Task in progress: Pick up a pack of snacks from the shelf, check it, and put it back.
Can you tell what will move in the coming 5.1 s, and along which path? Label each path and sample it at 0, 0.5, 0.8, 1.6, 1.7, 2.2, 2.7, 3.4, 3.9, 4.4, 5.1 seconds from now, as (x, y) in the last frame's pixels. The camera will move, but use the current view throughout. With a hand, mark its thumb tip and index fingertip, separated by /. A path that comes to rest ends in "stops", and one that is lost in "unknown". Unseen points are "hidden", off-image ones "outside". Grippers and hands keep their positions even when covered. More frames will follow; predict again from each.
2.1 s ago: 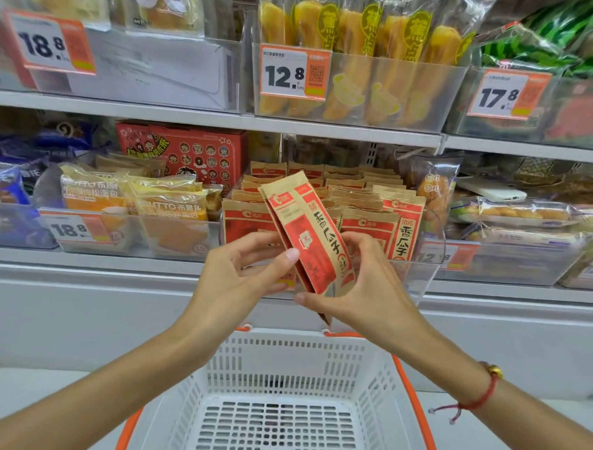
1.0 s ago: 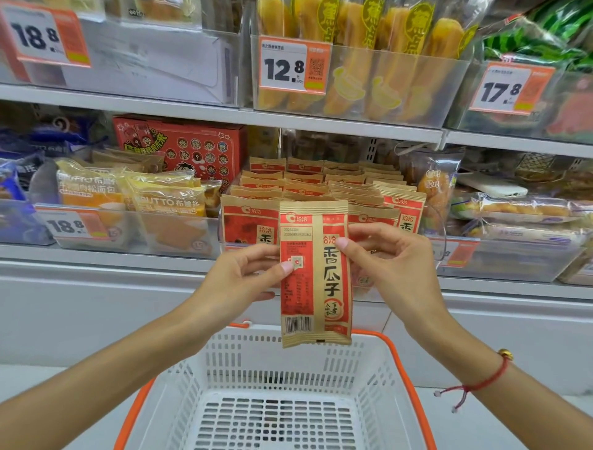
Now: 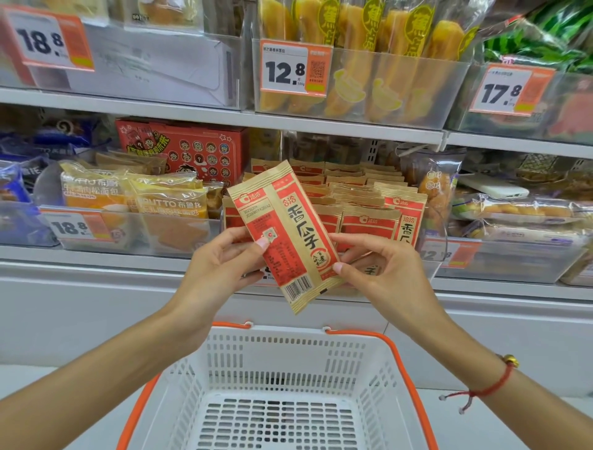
red and tan sunflower seed packet: (287, 236) (306, 238) (333, 229) (280, 112) (270, 101) (215, 118) (231, 138) (265, 187) (256, 195) stops
left hand: (269, 238)/(272, 226) (304, 254)/(295, 238) (283, 237)/(290, 220) (254, 123)/(251, 109) (246, 109)/(245, 94) (192, 126)/(195, 119) (211, 143)/(213, 136) (250, 183)/(251, 176) (241, 179)/(244, 175) (246, 178)/(254, 174) (252, 188)/(259, 184)
right hand: (331, 264)/(326, 228) (295, 285)/(318, 229) (356, 256)/(314, 238) (309, 125)/(300, 111) (297, 108)/(286, 97) (272, 167)/(267, 170) (268, 171)/(273, 177) (273, 160)/(272, 169) (262, 182)/(258, 178) (262, 186)/(260, 184) (253, 174)/(262, 195)

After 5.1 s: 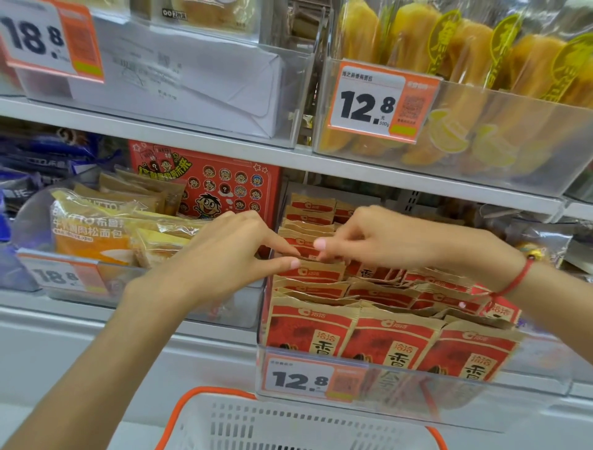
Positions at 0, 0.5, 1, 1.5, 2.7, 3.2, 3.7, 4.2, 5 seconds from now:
red and tan sunflower seed packet: hidden (308, 238) (308, 236) (312, 237) (417, 247) (416, 398) outside outside (382, 357)
left hand: (306, 262)/(310, 250) (303, 238)/(299, 257) (299, 229)/(295, 213) (318, 240)/(313, 226) (392, 266)/(387, 226) (393, 395)/(395, 358) outside/(420, 415) outside/(427, 417) (369, 383)/(352, 333)
right hand: (309, 245)/(316, 271) (314, 214)/(319, 212) (321, 222)/(324, 219) (326, 227)/(322, 227) (472, 271)/(469, 256) (420, 437)/(434, 371) (472, 386)/(471, 397) (489, 377)/(494, 392) (453, 406)/(431, 375)

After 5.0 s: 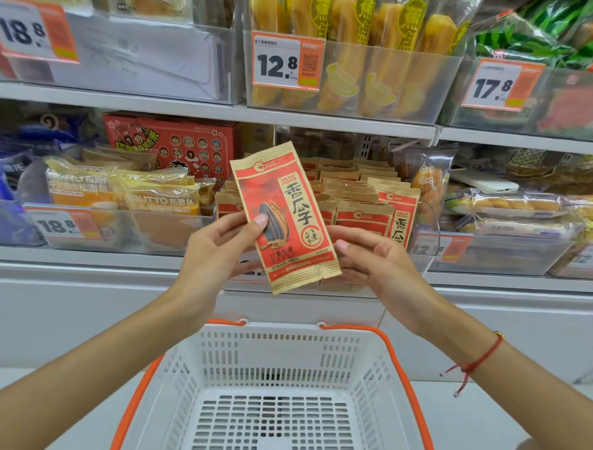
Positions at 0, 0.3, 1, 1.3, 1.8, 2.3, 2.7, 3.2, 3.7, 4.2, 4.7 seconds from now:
red and tan sunflower seed packet: (284, 217) (289, 225) (310, 233) (307, 245) (312, 253) (318, 252) (296, 225) (308, 233) (294, 225) (286, 129) (292, 97)
left hand: (266, 218)/(269, 211) (281, 234)/(273, 216) (293, 249)/(297, 227) (297, 261)/(294, 224) (290, 261)/(290, 244) (295, 254)/(302, 242) (272, 232)/(278, 223) (282, 218)/(297, 222) (266, 224)/(260, 195) (252, 137)/(248, 101) (235, 175)/(235, 188)
right hand: (334, 245)/(320, 229) (303, 263)/(317, 219) (322, 264)/(300, 233) (320, 249)/(309, 233) (349, 222)/(332, 228) (342, 231)/(334, 223) (326, 254)/(327, 221) (301, 276)/(321, 215) (325, 241)/(298, 234) (301, 147)/(303, 119) (293, 117)/(298, 96)

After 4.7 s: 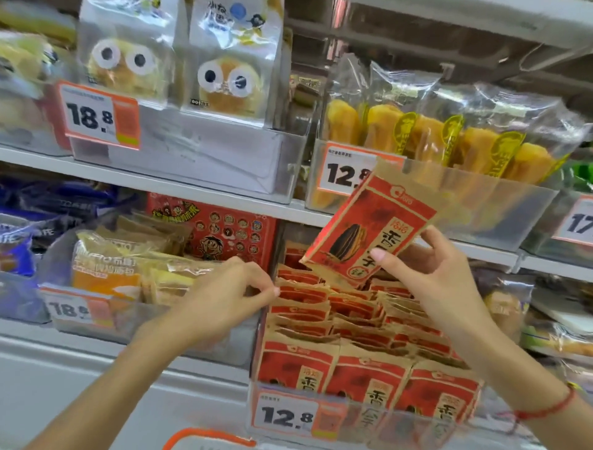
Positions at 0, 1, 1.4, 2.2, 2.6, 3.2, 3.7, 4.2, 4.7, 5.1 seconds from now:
red and tan sunflower seed packet: (372, 227) (316, 261) (315, 276) (300, 294) (298, 294) (300, 293) (302, 299) (301, 295) (301, 295) hidden
left hand: (284, 288)/(280, 300) (270, 262)/(278, 255) (275, 263)/(299, 243) (296, 280)/(299, 276) (287, 282)/(290, 277) (293, 295)/(292, 277) (300, 297)/(295, 278) (302, 270)/(302, 258) (293, 279)/(295, 271) (287, 253)/(290, 241)
right hand: (372, 251)/(380, 228) (321, 271)/(321, 263) (325, 288)/(328, 278) (310, 291)/(306, 287) (303, 310)/(302, 284) (301, 306)/(302, 278) (305, 298)/(298, 284) (312, 275)/(310, 271) (316, 287)/(290, 272) (319, 263)/(316, 253)

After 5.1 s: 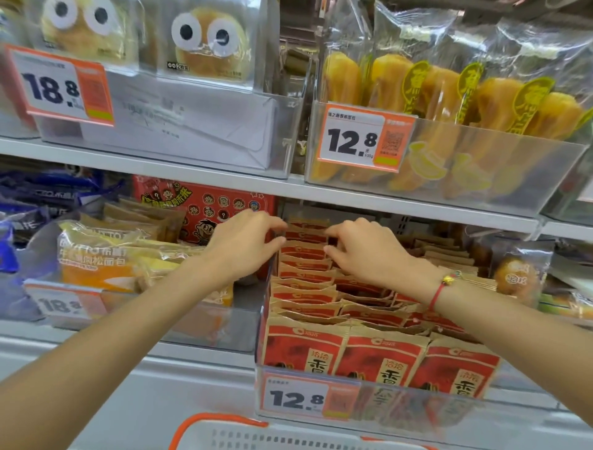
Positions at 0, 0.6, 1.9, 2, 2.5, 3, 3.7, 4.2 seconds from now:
red and tan sunflower seed packet: (306, 238) (309, 245) (393, 396) (397, 413) outside outside (369, 380) (410, 404)
left hand: (288, 233)/(291, 220) (296, 246)/(288, 226) (368, 385)/(367, 346) (378, 412)/(373, 368) (379, 420)/(378, 391) (389, 435)/(387, 414) (346, 382)/(345, 362) outside/(379, 386)
right hand: (323, 242)/(319, 231) (327, 226)/(326, 227) (429, 406)/(407, 369) (416, 411)/(408, 385) (434, 401)/(431, 401) (456, 387)/(445, 389) (421, 430)/(420, 386) outside/(427, 374)

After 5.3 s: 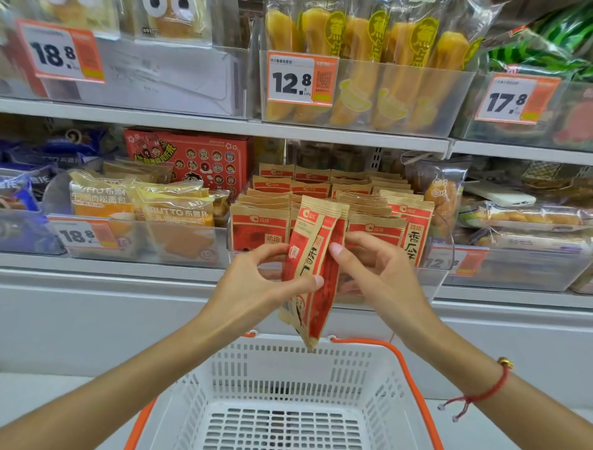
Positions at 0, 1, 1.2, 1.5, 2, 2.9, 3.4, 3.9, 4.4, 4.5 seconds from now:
red and tan sunflower seed packet: (315, 269) (315, 239) (321, 244) (317, 249) (334, 243) (319, 248) (276, 129) (253, 155) (268, 181) (268, 181)
left hand: (325, 278)/(304, 245) (295, 243)/(296, 241) (305, 248)/(308, 238) (299, 246)/(302, 235) (291, 230)/(297, 216) (296, 255)/(296, 221) (259, 151)/(259, 127) (242, 159)/(237, 142) (255, 169)/(259, 161) (251, 170)/(257, 163)
right hand: (330, 246)/(321, 234) (340, 244)/(346, 225) (342, 247)/(339, 233) (331, 262)/(331, 235) (346, 251)/(310, 240) (351, 252)/(340, 234) (305, 117)/(299, 102) (268, 150)/(266, 143) (280, 176)/(281, 175) (282, 174)/(284, 174)

